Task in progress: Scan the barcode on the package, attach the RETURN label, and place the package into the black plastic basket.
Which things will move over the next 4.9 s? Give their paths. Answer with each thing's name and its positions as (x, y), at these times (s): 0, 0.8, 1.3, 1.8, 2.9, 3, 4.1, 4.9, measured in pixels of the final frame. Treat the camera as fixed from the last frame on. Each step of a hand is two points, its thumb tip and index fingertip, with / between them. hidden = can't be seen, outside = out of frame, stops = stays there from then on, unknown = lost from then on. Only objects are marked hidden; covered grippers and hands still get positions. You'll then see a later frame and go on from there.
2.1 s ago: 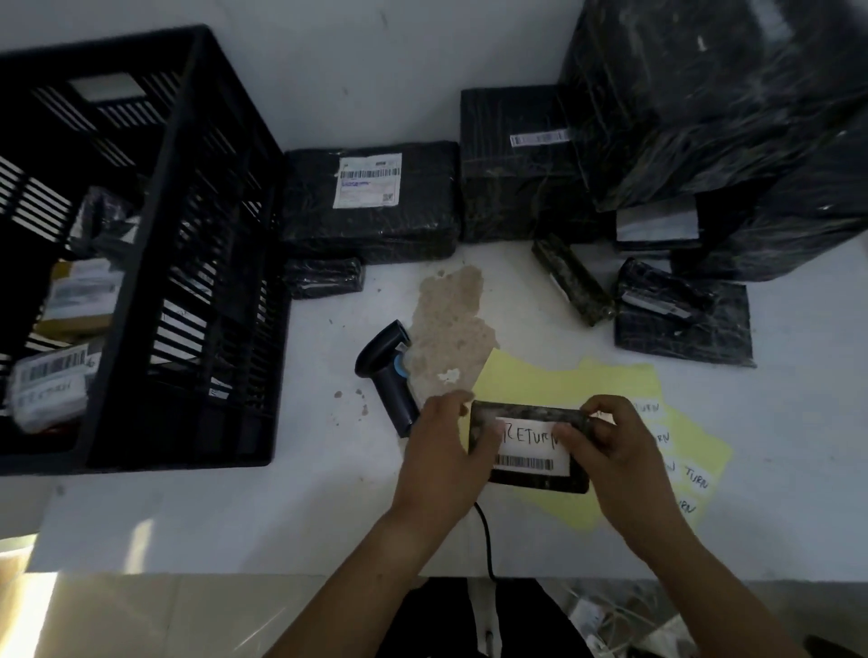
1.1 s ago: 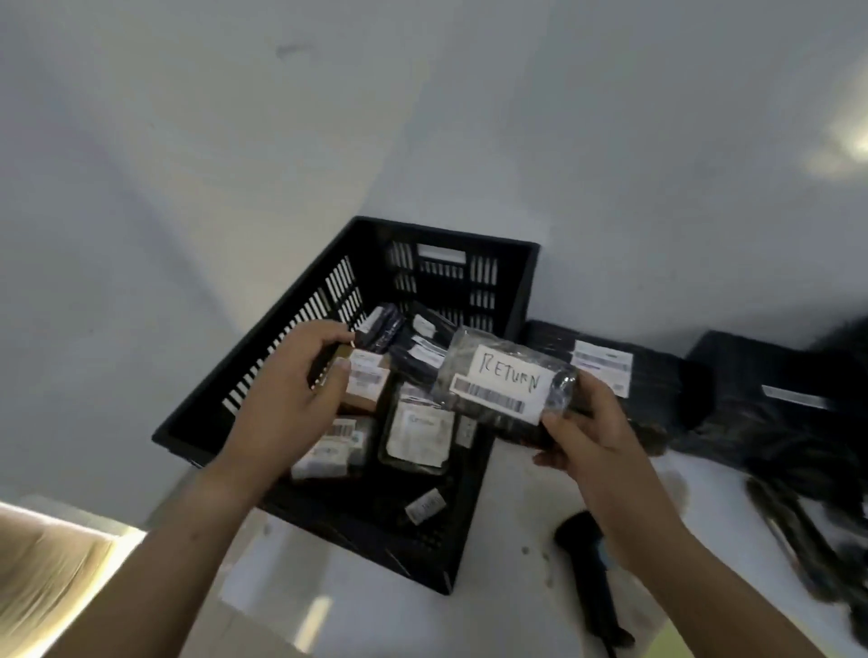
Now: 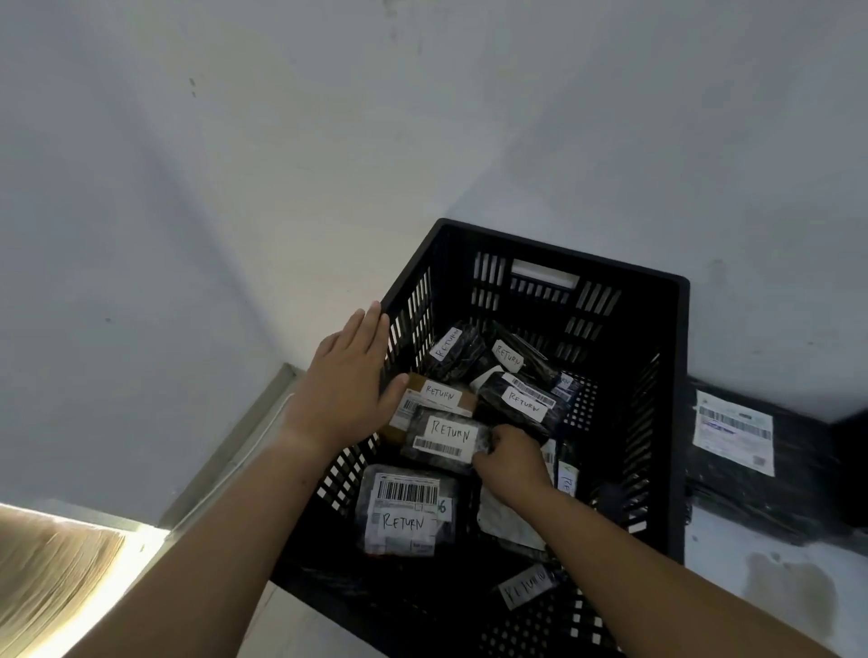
long narrow dark-wrapped package: outside outside outside outside (688, 654) (686, 644) (760, 628) (755, 616)
left hand: (404, 371)/(381, 315) (703, 536)/(697, 494) outside outside outside/(666, 657) outside/(656, 646) (720, 634)/(744, 631) (714, 616)/(744, 619)
right hand: (482, 456)/(486, 460) (788, 618)/(793, 522) outside outside outside outside outside outside

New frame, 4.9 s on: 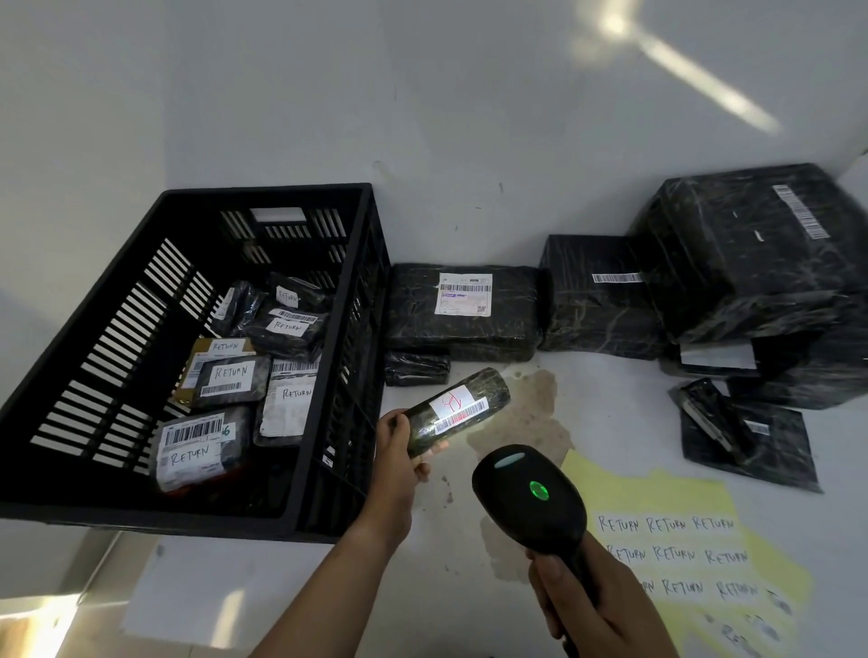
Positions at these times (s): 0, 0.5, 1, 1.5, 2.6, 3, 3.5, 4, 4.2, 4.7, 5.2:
long narrow dark-wrapped package: (453, 410) (451, 406) (447, 430) (467, 512) (572, 467) stops
black handheld barcode scanner: (538, 513) (533, 508) (504, 467) (488, 456) (473, 464) stops
left hand: (404, 416)/(420, 409) (402, 414)/(415, 404) (422, 427)/(407, 428) (481, 497)/(452, 471) (604, 504)/(577, 440) (608, 496)/(572, 441) stops
right hand: (544, 563)/(517, 533) (538, 563)/(511, 534) (491, 502)/(500, 454) (487, 508)/(508, 458) (635, 523)/(632, 517) stops

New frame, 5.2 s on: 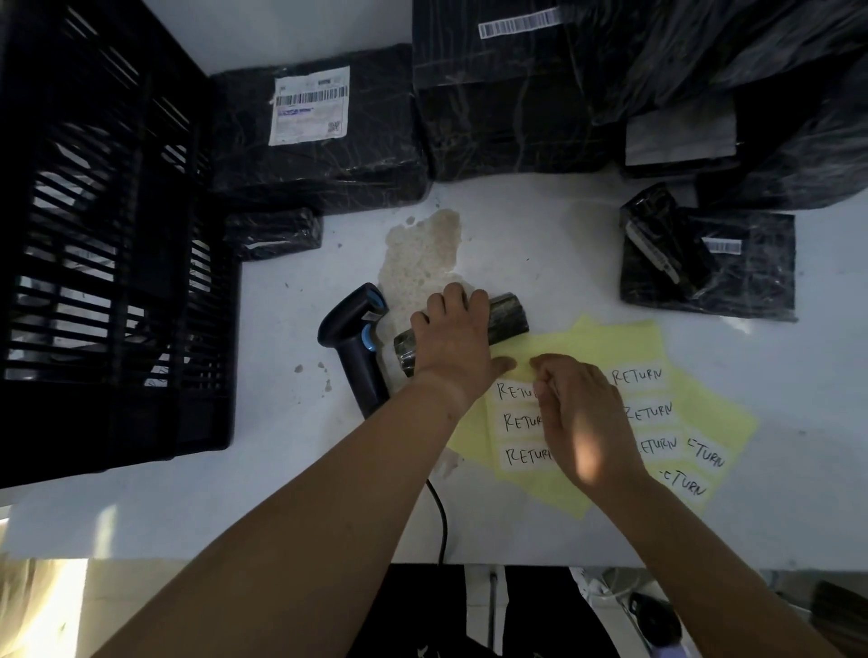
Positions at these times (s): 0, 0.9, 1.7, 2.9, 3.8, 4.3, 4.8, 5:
long narrow dark-wrapped package: (461, 334) (460, 338) (453, 339) (463, 331) (467, 329) (485, 322) (353, 263) (35, 167)
white RETURN label: (515, 391) (454, 343) (452, 344) (455, 338) (465, 333) (461, 333) (332, 254) (24, 142)
left hand: (515, 356)/(476, 298) (420, 367)/(429, 328) (420, 365)/(429, 328) (440, 356)/(444, 335) (453, 343)/(448, 324) (449, 340)/(439, 323) (66, 388)/(77, 342) outside
right hand: (542, 383)/(540, 384) (469, 342)/(477, 328) (466, 341)/(471, 328) (478, 315)/(487, 297) (475, 337)/(476, 313) (508, 345)/(508, 283) (422, 324)/(421, 239) (150, 229)/(140, 155)

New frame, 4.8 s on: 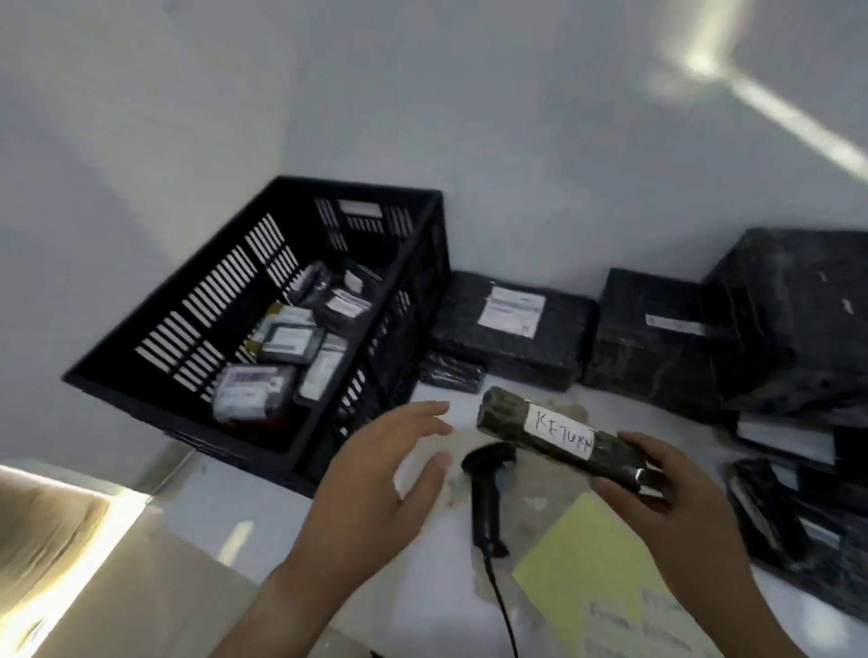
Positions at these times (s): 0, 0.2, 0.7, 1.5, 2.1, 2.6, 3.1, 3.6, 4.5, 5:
long narrow dark-wrapped package: (570, 441) (454, 346) (261, 273) (282, 296) stops
large black-wrapped box: (800, 319) (800, 319) (800, 319) (800, 319) (800, 319) (800, 319) (800, 319) (828, 321) (637, 540) (608, 521)
white RETURN label: (560, 431) (459, 338) (257, 264) (282, 294) stops
left hand: (447, 453)/(454, 433) (278, 352)/(288, 337) (198, 275)/(202, 254) (199, 274)/(209, 244) (206, 280)/(219, 259) (412, 329)/(422, 305) (508, 360)/(497, 338) (814, 359)/(752, 321) (534, 576)/(531, 527) (530, 545)/(523, 503)
right hand: (595, 492)/(616, 445) (487, 388)/(499, 357) (287, 293)/(302, 272) (313, 298)/(302, 275) (273, 290)/(260, 243) (484, 383)/(505, 318) (865, 397)/outside outside (733, 468)/(702, 459) (673, 460)/(678, 429)

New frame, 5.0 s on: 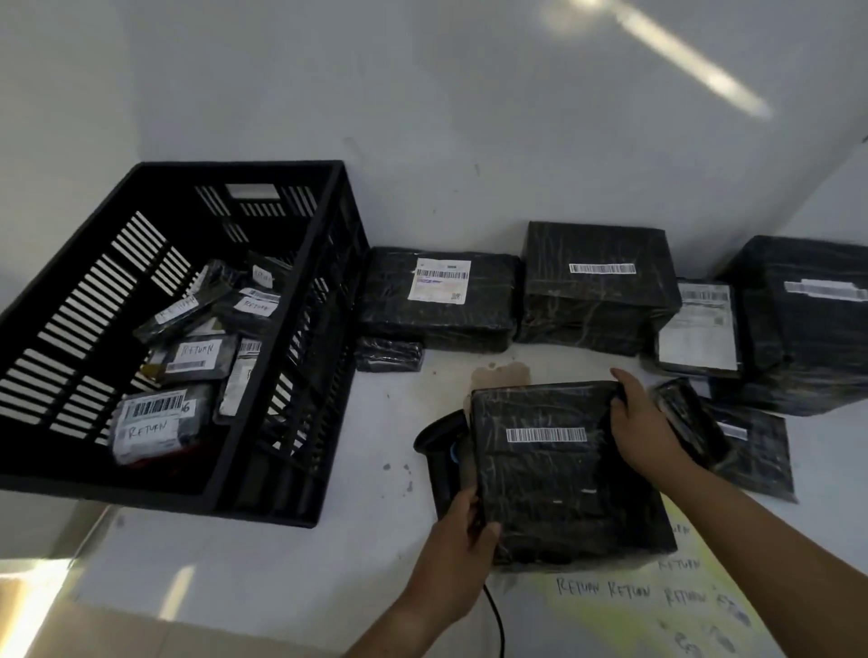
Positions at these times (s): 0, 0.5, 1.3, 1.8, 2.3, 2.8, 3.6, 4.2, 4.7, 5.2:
large black-wrapped box: (567, 472) (565, 470) (565, 470) (563, 468) (565, 469) (564, 469) (549, 458) hidden hidden hidden
black handheld barcode scanner: (441, 459) (447, 453) (472, 502) (590, 503) (595, 500) (608, 509) (621, 525) hidden hidden hidden
left hand: (499, 517)/(486, 476) (349, 489)/(358, 471) (359, 457)/(377, 446) (547, 499)/(481, 391) (545, 502)/(485, 394) (546, 500)/(485, 394) (531, 484)/(470, 386) unknown
right hand: (615, 401)/(615, 371) (394, 527)/(454, 473) (452, 559)/(456, 497) (578, 522)/(568, 521) (588, 517)/(585, 525) (602, 534)/(593, 540) (604, 552)/(604, 571) unknown

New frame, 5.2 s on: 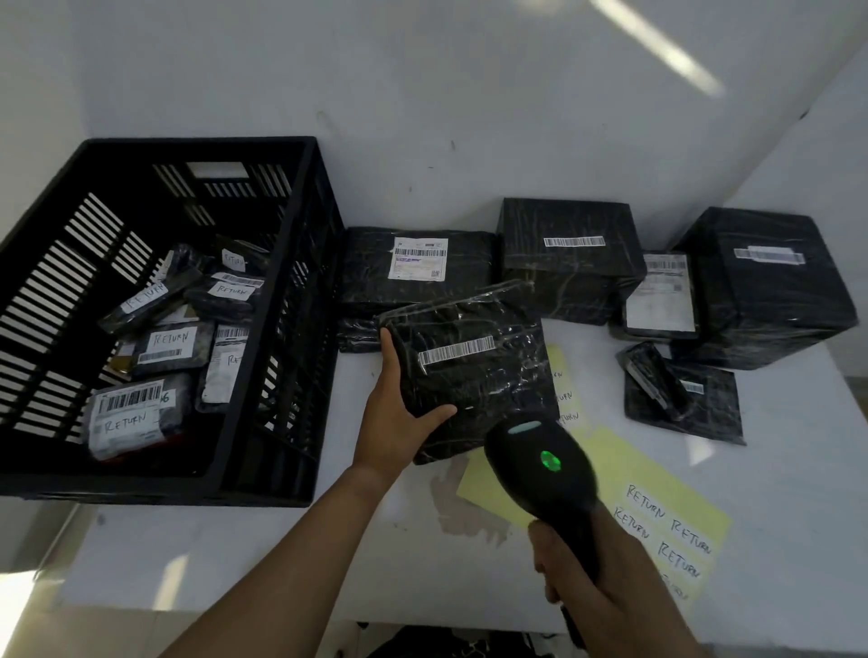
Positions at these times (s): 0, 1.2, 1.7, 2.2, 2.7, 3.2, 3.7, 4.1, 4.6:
large black-wrapped box: hidden (399, 453) (425, 434) (412, 421) stops
yellow label backing sheet: (502, 454) (534, 414) (558, 433) stops
white RETURN label: hidden (564, 373) (564, 373) hidden hidden hidden hidden (585, 396) (595, 378)

